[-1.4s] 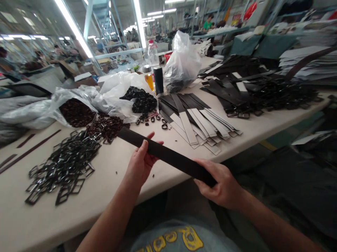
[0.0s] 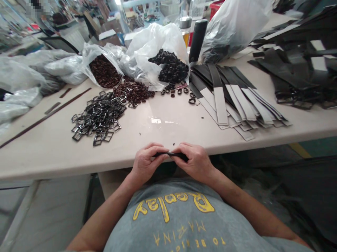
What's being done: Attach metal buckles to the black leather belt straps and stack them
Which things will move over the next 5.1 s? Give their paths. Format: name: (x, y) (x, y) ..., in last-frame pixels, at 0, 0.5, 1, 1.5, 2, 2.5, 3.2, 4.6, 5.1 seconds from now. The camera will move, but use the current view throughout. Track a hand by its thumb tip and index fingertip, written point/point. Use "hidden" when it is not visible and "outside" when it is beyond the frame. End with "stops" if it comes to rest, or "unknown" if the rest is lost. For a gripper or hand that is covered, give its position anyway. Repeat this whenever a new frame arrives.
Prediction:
black leather belt strap: (173, 155) (183, 152) (167, 156) (184, 145) (187, 142) (190, 134) (214, 129) (191, 132) (200, 140)
rectangular metal buckle: hidden hidden (97, 138) (106, 134) (113, 130) (159, 124) (206, 117) stops
left hand: (166, 155)/(169, 153) (149, 159)/(155, 168) (160, 157)/(162, 166) (106, 137)/(110, 137) (109, 130)/(111, 133) (151, 121)/(153, 124) (193, 103)/(194, 104) (190, 126)/(189, 129) (196, 129)/(198, 126)
right hand: (174, 154)/(172, 156) (185, 154)/(184, 155) (167, 160)/(165, 154) (181, 147)/(181, 146) (184, 144)/(183, 143) (187, 135)/(187, 136) (210, 130)/(209, 130) unknown

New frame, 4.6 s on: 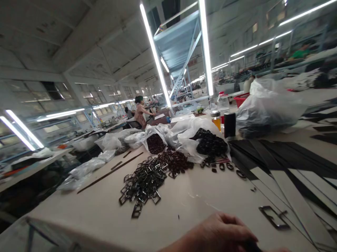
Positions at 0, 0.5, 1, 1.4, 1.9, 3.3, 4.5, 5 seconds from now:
black leather belt strap: (253, 248) outside outside outside outside outside outside outside
rectangular metal buckle: (274, 217) (274, 217) (274, 217) (274, 217) (274, 217) (273, 223) (253, 242) (254, 250)
left hand: (248, 235)/(248, 237) (259, 246)/(263, 239) (247, 244)/(259, 236) outside/(246, 248) outside/(245, 248) (281, 225)/(278, 223) (240, 226)/(242, 230) (243, 241)/(245, 245)

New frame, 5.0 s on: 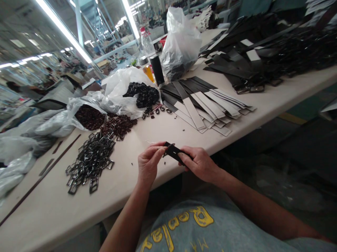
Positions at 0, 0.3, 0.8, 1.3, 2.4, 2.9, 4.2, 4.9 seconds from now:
black leather belt strap: (178, 154) (175, 153) (173, 152) (171, 151) (189, 166) (200, 168) (194, 117) (192, 115)
rectangular metal buckle: (169, 149) (173, 153) (176, 154) (174, 154) (180, 164) (186, 174) (199, 133) (198, 133)
left hand: (164, 149)/(166, 150) (167, 152)/(169, 154) (172, 150)/(159, 134) (169, 150)/(165, 143) (180, 175)/(180, 163) (188, 177)/(192, 179) (188, 137)/(187, 135) (170, 112)/(169, 113)
right hand: (178, 155)/(177, 161) (176, 158)/(177, 165) (174, 158)/(176, 165) (173, 156)/(178, 166) (184, 169)/(194, 178) (207, 169)/(222, 167) (196, 124)/(192, 127) (196, 124)/(192, 130)

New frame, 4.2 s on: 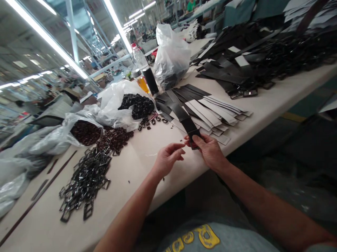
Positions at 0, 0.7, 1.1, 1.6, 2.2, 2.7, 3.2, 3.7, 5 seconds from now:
black leather belt strap: (190, 128) (187, 126) (179, 129) (175, 130) (171, 128) (175, 133) (178, 133) (177, 134) (172, 133)
rectangular metal buckle: (196, 145) (195, 145) (187, 147) hidden hidden hidden hidden (193, 152) (191, 150)
black keeper loop: (165, 121) (165, 121) (177, 139) (182, 140) (184, 142) (183, 144) (187, 145) (187, 142) hidden
left hand: (185, 149)/(184, 147) (166, 122)/(165, 123) (176, 137)/(174, 140) (182, 142)/(179, 137) (183, 143)/(186, 141) (183, 144)/(182, 143) (182, 148)/(189, 145) (163, 126)/(174, 129) (185, 142)/(190, 135)
right hand: (192, 136)/(188, 139) (192, 136)/(189, 141) (182, 139)/(184, 146) (180, 144)/(183, 151) (181, 147)/(183, 153) (179, 148)/(183, 153) (182, 150)/(184, 152) (186, 148)/(188, 151) (184, 145)/(185, 148)

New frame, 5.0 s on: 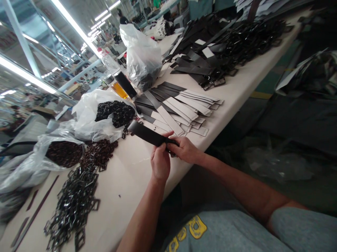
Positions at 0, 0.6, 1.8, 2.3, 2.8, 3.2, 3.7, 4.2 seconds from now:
black leather belt strap: (152, 137) (156, 139) (208, 28) (217, 52) (198, 61) stops
black leather belt strap with pale end: (163, 112) (163, 112) (163, 112) (163, 112) (163, 112) (163, 112) (173, 115) (175, 173)
left hand: (163, 143)/(168, 135) (169, 146)/(176, 137) unknown
right hand: (165, 146)/(168, 149) (175, 145)/(173, 152) (211, 22)/(210, 37) (220, 44)/(222, 45) (202, 53)/(203, 45) (151, 109)/(154, 101) (151, 109)/(150, 101) (196, 173)/(190, 175)

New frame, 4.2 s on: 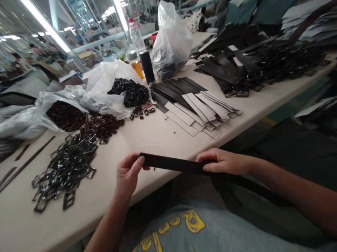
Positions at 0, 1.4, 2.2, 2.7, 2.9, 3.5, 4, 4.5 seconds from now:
black leather belt strap with pale end: (178, 165) (175, 168) (180, 149) (178, 150) (177, 150) (176, 152) (172, 150) (167, 151)
small dark keeper loop: hidden (146, 112) (146, 112) (146, 112) (146, 112) (146, 111) (148, 135) (155, 148)
left hand: (142, 157)/(143, 156) (165, 167)/(168, 164) (102, 142)/(101, 139) (115, 130)/(116, 130) (135, 120)/(136, 119) (146, 115)/(148, 115) (147, 130)/(147, 136) (154, 146)/(152, 146)
right hand: (203, 169)/(195, 169) (168, 167)/(169, 171) (177, 150)/(178, 151) (177, 150)/(177, 152) (177, 150)/(177, 153) (176, 151)/(176, 153) (173, 150)/(173, 152) (168, 152)/(170, 155)

